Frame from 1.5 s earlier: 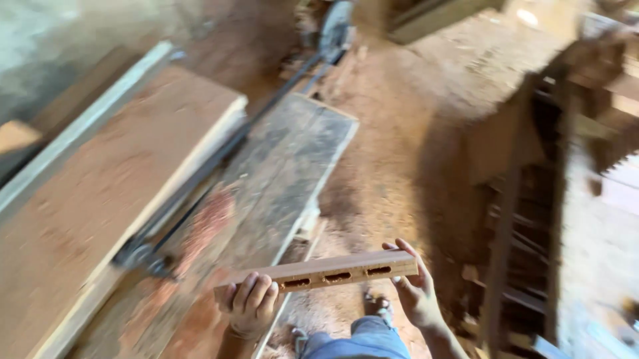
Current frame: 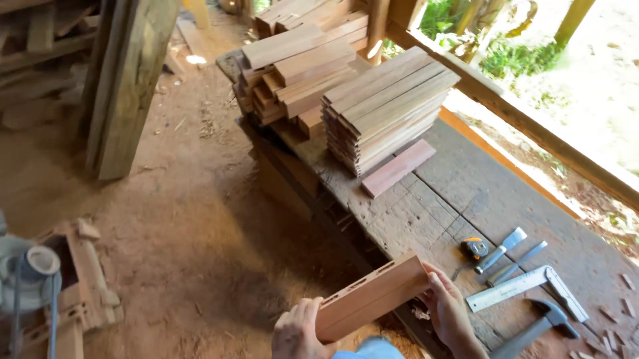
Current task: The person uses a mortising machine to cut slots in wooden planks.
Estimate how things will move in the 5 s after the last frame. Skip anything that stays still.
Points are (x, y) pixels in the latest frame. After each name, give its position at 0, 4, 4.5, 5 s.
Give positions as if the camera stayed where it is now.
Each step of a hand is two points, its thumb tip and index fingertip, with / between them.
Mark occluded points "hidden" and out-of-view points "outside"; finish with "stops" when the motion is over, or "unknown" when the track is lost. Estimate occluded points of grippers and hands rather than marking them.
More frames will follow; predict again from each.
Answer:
plain reddish wooden plank: hidden (279, 221) (246, 285) outside
left hand: (335, 342)/(319, 296) (268, 298)/(260, 270) unknown
right hand: (434, 277)/(422, 267) (309, 192)/(279, 185) (272, 238)/(234, 258) (235, 301)/(216, 305)

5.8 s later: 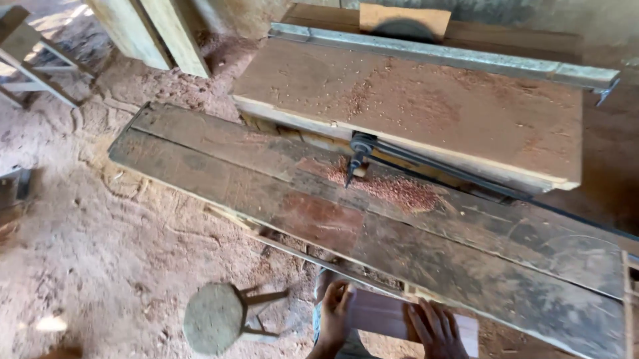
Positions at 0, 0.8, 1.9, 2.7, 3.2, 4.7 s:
plain reddish wooden plank: (407, 321) (337, 298) (292, 300) (290, 297) (280, 297) (283, 292)
left hand: (351, 289)/(349, 284) (281, 310)/(269, 284) outside/(211, 353) (187, 344)/(194, 340) (180, 345)/(186, 342) (176, 337)/(178, 333)

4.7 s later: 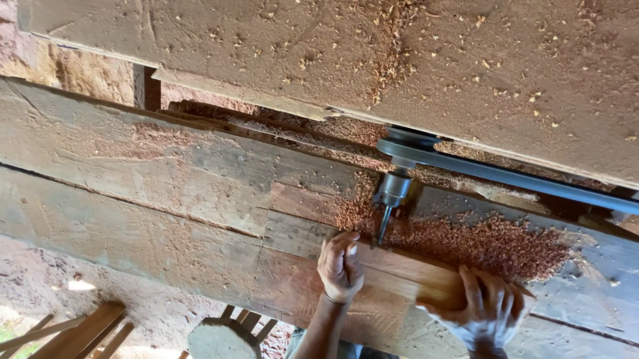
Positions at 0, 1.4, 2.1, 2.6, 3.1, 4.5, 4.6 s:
right hand: (419, 301)/(464, 270) (415, 308)/(458, 272) (414, 303)/(455, 267) stops

